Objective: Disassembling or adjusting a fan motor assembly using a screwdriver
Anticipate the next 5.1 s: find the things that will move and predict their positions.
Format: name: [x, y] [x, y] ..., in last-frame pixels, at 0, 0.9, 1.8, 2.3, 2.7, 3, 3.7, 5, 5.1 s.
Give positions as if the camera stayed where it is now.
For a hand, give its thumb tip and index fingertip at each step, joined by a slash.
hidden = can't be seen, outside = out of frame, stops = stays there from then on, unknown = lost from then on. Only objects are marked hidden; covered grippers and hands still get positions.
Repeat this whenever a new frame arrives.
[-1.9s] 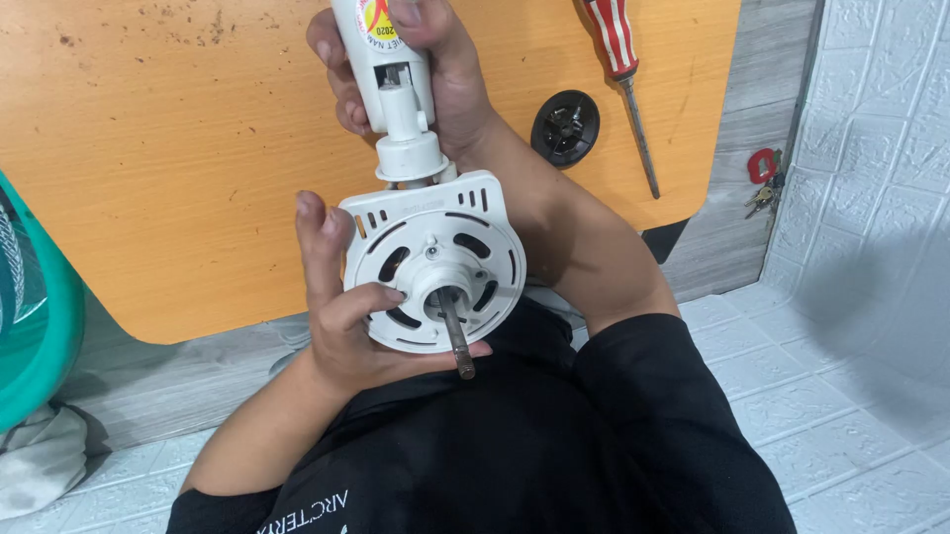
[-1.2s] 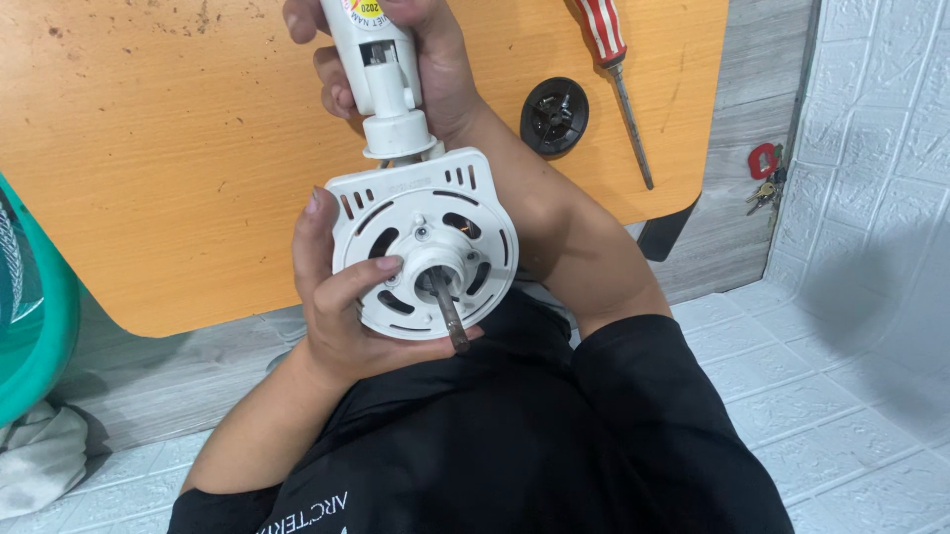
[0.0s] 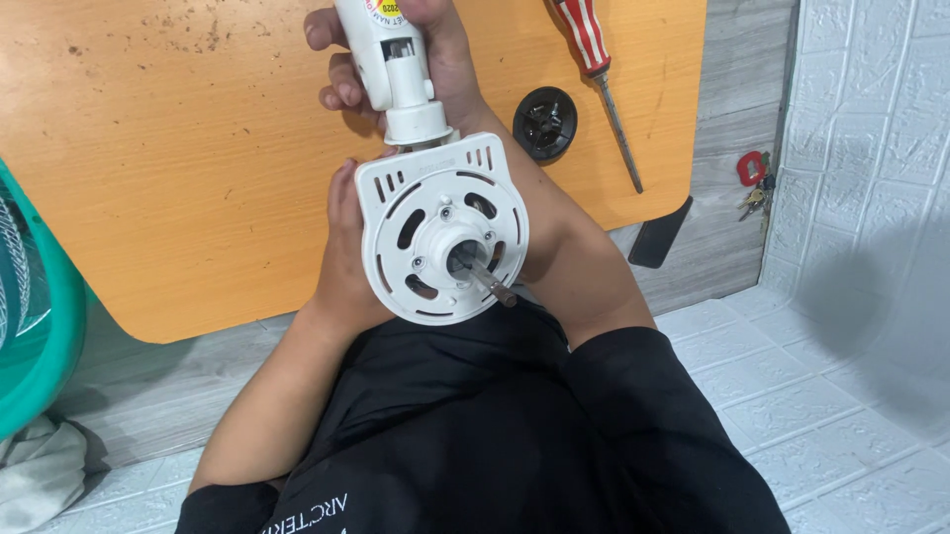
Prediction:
white fan motor assembly with neck: [436, 187] [407, 191] [424, 190] stops
screwdriver with American flag handle: [598, 71] [598, 71] [598, 71] [598, 71] [602, 41] [715, 153] [708, 172] [805, 298] [793, 286]
right hand: [419, 4]/[328, 28] outside [511, 189]/[496, 143] [600, 39]/outside [583, 26]/outside [748, 124]/[816, 49] [761, 201]/[939, 182] [939, 400]/outside [930, 378]/outside

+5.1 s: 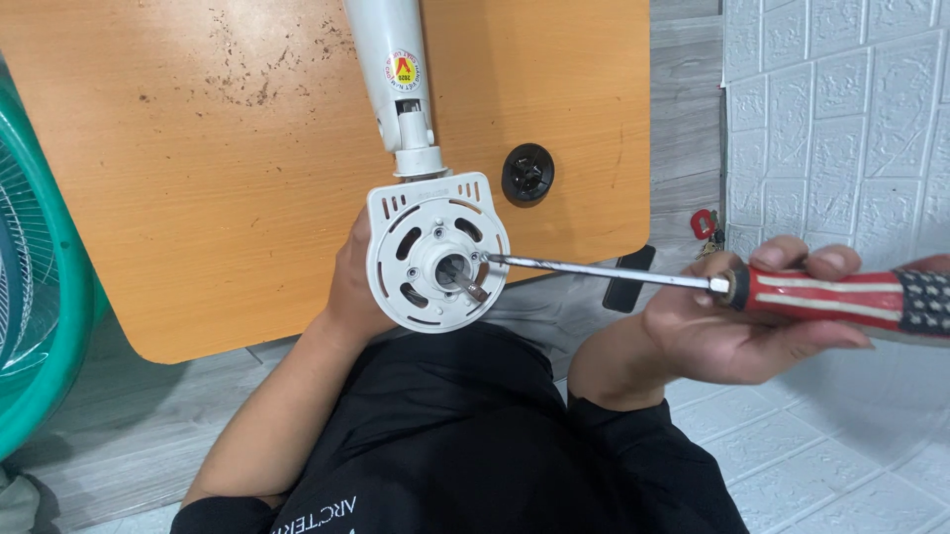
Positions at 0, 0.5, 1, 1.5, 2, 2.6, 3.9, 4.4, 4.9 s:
screwdriver with American flag handle: [739, 288] [663, 241] [670, 261] [674, 278] [672, 279] [681, 249] [519, 135] [519, 143] [520, 146]
small metal screw: [484, 257] [440, 235] [445, 236] [451, 241] [447, 237] [433, 232] [336, 258] [339, 259] [346, 258]
left hand: [446, 267]/[396, 198] [445, 267]/[393, 196] [448, 272]/[392, 196] [448, 272]/[394, 197] [448, 271]/[396, 196] [444, 267]/[417, 208] [353, 294]/[348, 241] [350, 273]/[366, 253] [357, 264]/[380, 255]
right hand: [846, 344]/[895, 267] [769, 272]/[840, 219] [770, 303]/[841, 246] [777, 332]/[856, 274] [777, 339]/[797, 255] [797, 297]/[891, 227] [610, 102]/[629, 25] [607, 113]/[635, 34] [613, 111]/[641, 35]

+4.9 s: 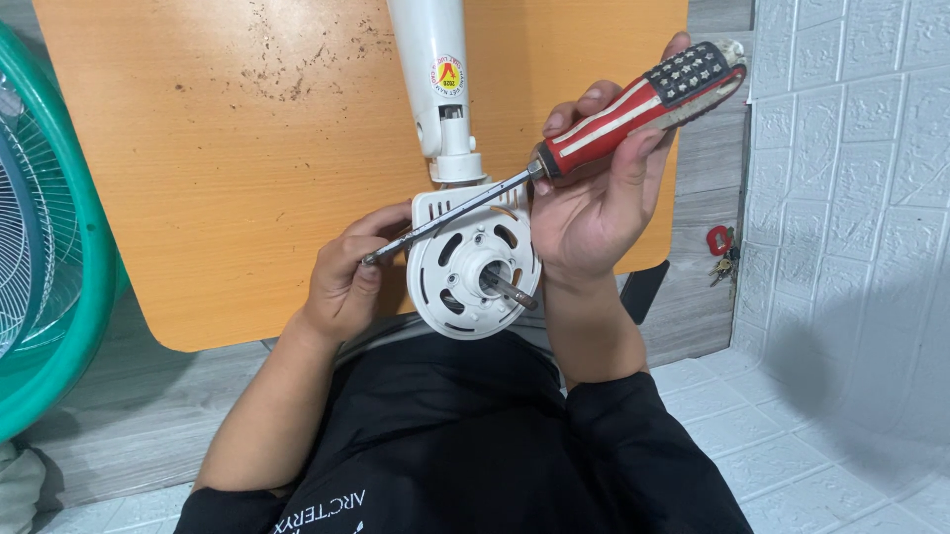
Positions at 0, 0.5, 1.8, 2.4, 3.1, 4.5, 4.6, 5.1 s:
white fan motor assembly with neck: [471, 220] [468, 219] [439, 218] [455, 218] [474, 211] [469, 220] stops
screwdriver with American flag handle: [549, 159] [553, 177] [544, 235] [567, 161] [601, 173] [724, 237] [719, 235] [713, 256]
small metal screw: [368, 260] [364, 258] [355, 251] [353, 244] [387, 239] [479, 247] [478, 246] [486, 247]
left hand: [379, 266]/[401, 258] [376, 265]/[401, 258] [369, 257]/[395, 248] [413, 251]/[428, 222] [419, 312]/[394, 183] [467, 286]/[418, 229] [467, 286]/[415, 228] [469, 285]/[409, 212]
right hand: [647, 131]/[679, 54] [650, 159]/[701, 74] [618, 268]/[697, 147] [648, 154]/[664, 88] [678, 171]/[692, 109] [840, 266]/[931, 176] [838, 267]/[930, 176] [835, 307]/[939, 220]

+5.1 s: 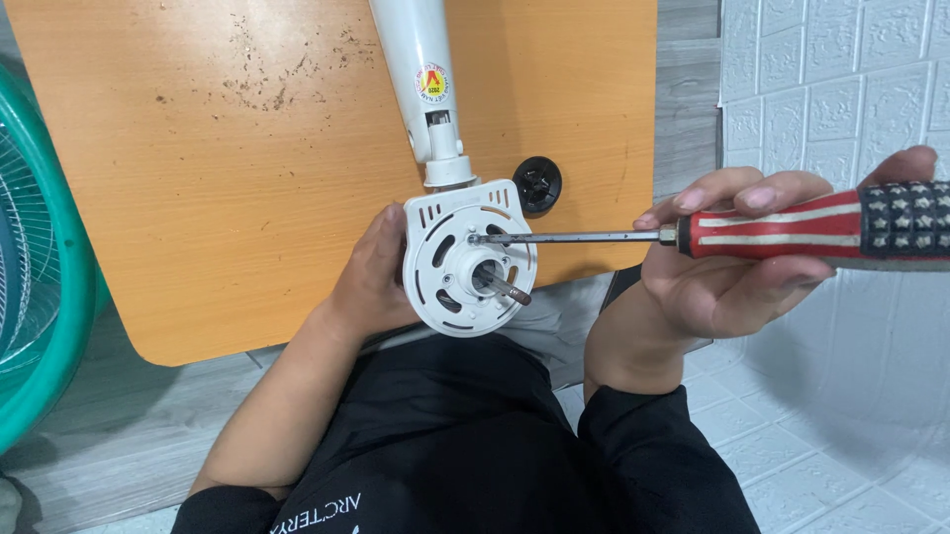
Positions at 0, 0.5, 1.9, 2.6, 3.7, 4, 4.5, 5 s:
screwdriver with American flag handle: [692, 236] [663, 255] [647, 263] [643, 267] [646, 257] [640, 265] [649, 260] [642, 265]
small metal screw: [475, 239] [473, 239] [464, 241] [464, 245] [460, 241] stops
right hand: [806, 276]/[893, 188] [754, 338]/[755, 215] [766, 371]/outside [773, 373]/[834, 219] [789, 378]/[881, 184] [879, 369]/[882, 233] [862, 420]/outside [843, 366]/[917, 231]

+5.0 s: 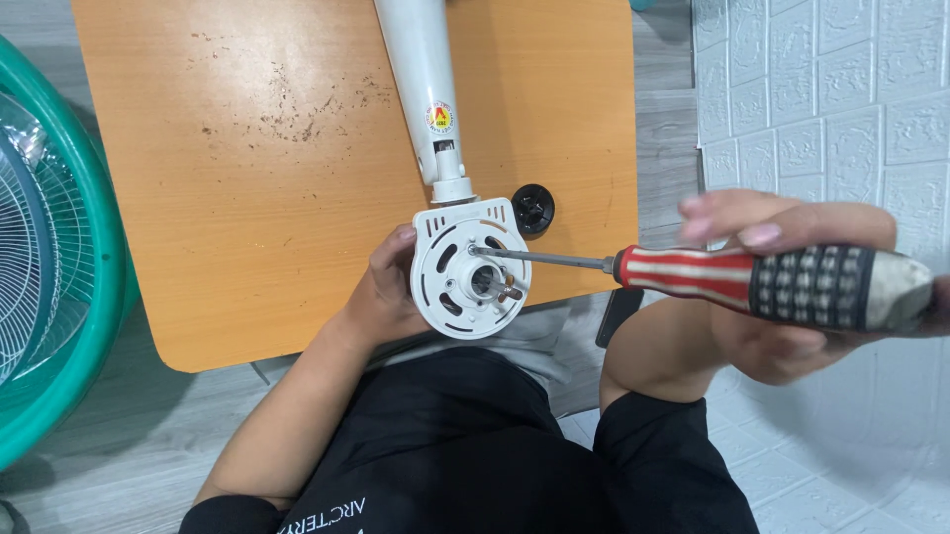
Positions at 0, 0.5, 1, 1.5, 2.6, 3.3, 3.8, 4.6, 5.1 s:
screwdriver with American flag handle: [632, 266] [640, 260] [631, 257] [640, 256] [642, 254] [641, 259] [634, 267] [645, 266] [638, 245]
right hand: [799, 342]/[843, 229] [814, 391]/[926, 235] [821, 319]/outside [780, 395]/[915, 243] [835, 310]/outside [830, 356]/outside [814, 356]/[840, 247] [815, 354]/[910, 261] [816, 303]/[902, 217]

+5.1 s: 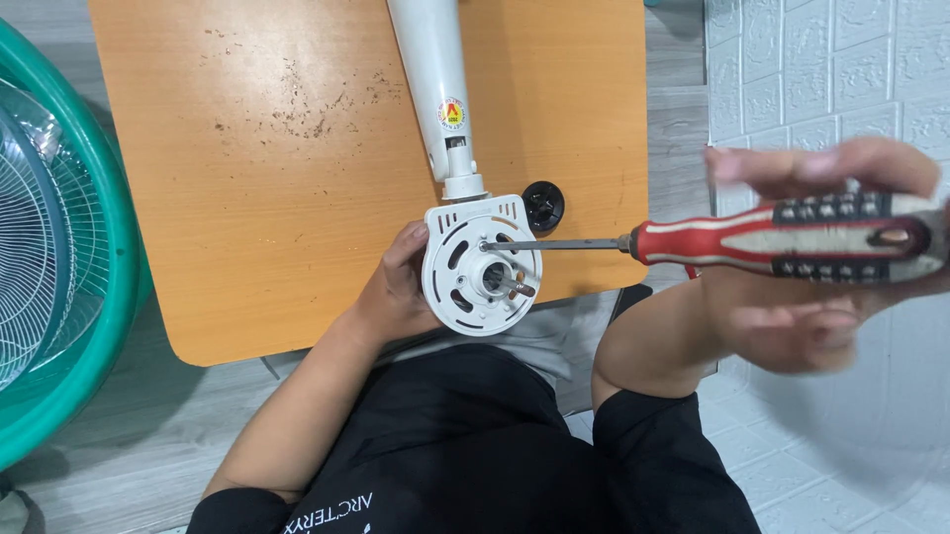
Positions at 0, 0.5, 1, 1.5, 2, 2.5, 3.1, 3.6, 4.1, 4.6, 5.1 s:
screwdriver with American flag handle: [647, 243] [645, 251] [638, 255] [645, 241] [620, 252] [626, 248] [783, 263] [687, 215] [670, 207] [675, 206] [750, 248]
left hand: [475, 297]/[422, 233] [476, 296]/[423, 233] [477, 298]/[423, 232] [476, 298]/[424, 233] [476, 296]/[420, 231] [477, 296]/[423, 231] [478, 295]/[422, 233] [470, 295]/[416, 227] [476, 295]/[423, 224] [475, 303]/[421, 226] [458, 340]/[426, 233]
right hand: [830, 305]/[925, 218] [824, 307]/[866, 198] [819, 339]/outside [820, 292]/[936, 226] [761, 330]/[872, 259] [738, 267]/[924, 274] [920, 305]/outside [740, 203]/[868, 234] [707, 193]/[831, 210] [722, 192]/[847, 216] [854, 265]/outside

